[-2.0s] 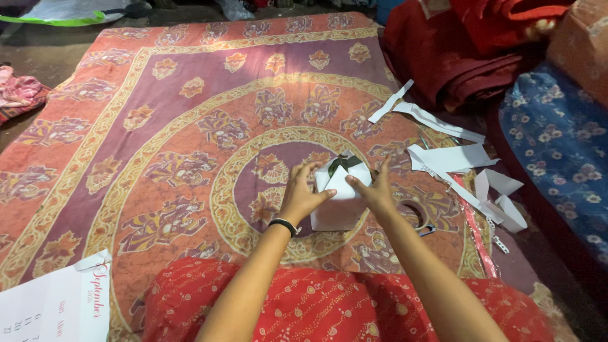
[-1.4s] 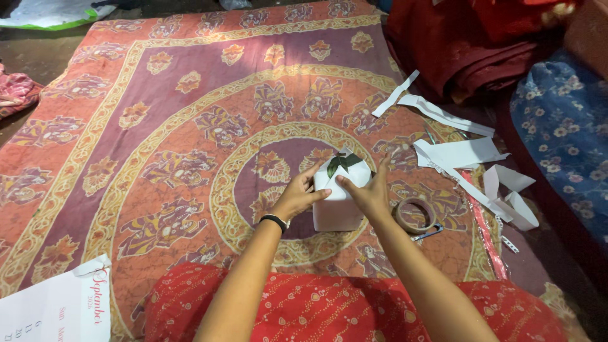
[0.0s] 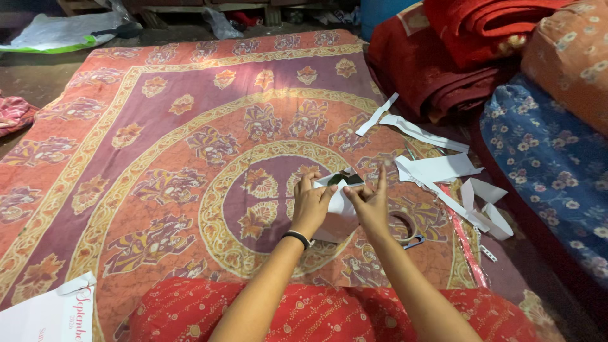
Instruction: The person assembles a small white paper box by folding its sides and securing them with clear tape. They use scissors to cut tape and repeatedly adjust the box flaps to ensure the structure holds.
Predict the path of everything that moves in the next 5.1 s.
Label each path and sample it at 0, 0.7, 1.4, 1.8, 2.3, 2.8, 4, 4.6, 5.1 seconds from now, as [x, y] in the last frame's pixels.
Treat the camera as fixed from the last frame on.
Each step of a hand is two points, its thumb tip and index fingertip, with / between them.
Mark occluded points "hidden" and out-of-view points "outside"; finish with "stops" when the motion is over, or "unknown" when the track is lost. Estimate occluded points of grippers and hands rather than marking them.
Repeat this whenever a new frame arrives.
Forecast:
left hand: [337, 187]/[331, 193] [332, 188]/[327, 172] [338, 187]/[322, 157] [339, 189]/[336, 165] [340, 184]/[338, 186] [336, 188]/[330, 190] [329, 197]/[302, 183] [324, 195]/[305, 191] [326, 196]/[310, 195]
right hand: [346, 190]/[385, 166] [339, 190]/[376, 156] [342, 194]/[388, 164] [340, 195]/[376, 162] [339, 192]/[372, 159] [342, 194]/[392, 169] [336, 194]/[386, 176] [346, 190]/[341, 190] [335, 191]/[341, 195]

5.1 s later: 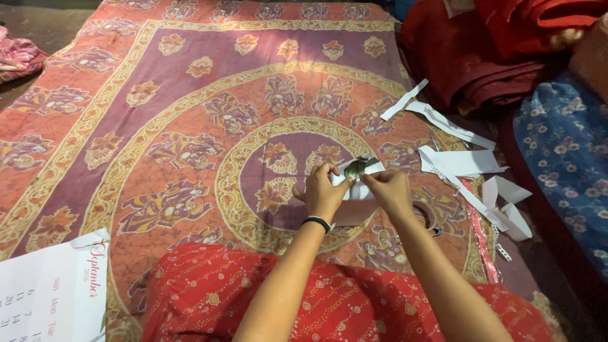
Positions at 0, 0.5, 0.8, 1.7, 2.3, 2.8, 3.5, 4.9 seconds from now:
left hand: [353, 180]/[336, 177] [354, 179]/[337, 178] [356, 178]/[341, 179] [351, 179]/[344, 182] [349, 181]/[350, 177] [349, 181]/[347, 180] [347, 180]/[345, 179] [348, 183]/[352, 175]
right hand: [364, 176]/[369, 181] [369, 174]/[368, 178] [364, 177]/[369, 184] [363, 179]/[369, 184] [358, 178]/[371, 182] [367, 183]/[374, 185] [355, 192]/[371, 205] [361, 175]/[376, 170]

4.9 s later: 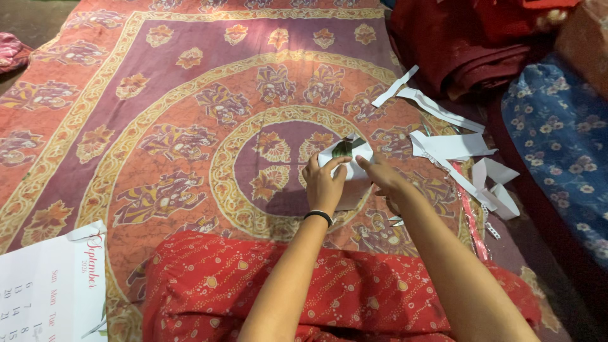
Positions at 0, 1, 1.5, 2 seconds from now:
left hand: [344, 168]/[347, 159] [345, 159]/[342, 148] [342, 161]/[342, 153] [348, 191]/[339, 153]
right hand: [356, 159]/[371, 155] [352, 153]/[362, 155] [348, 161]/[356, 156] [413, 160]/[409, 163]

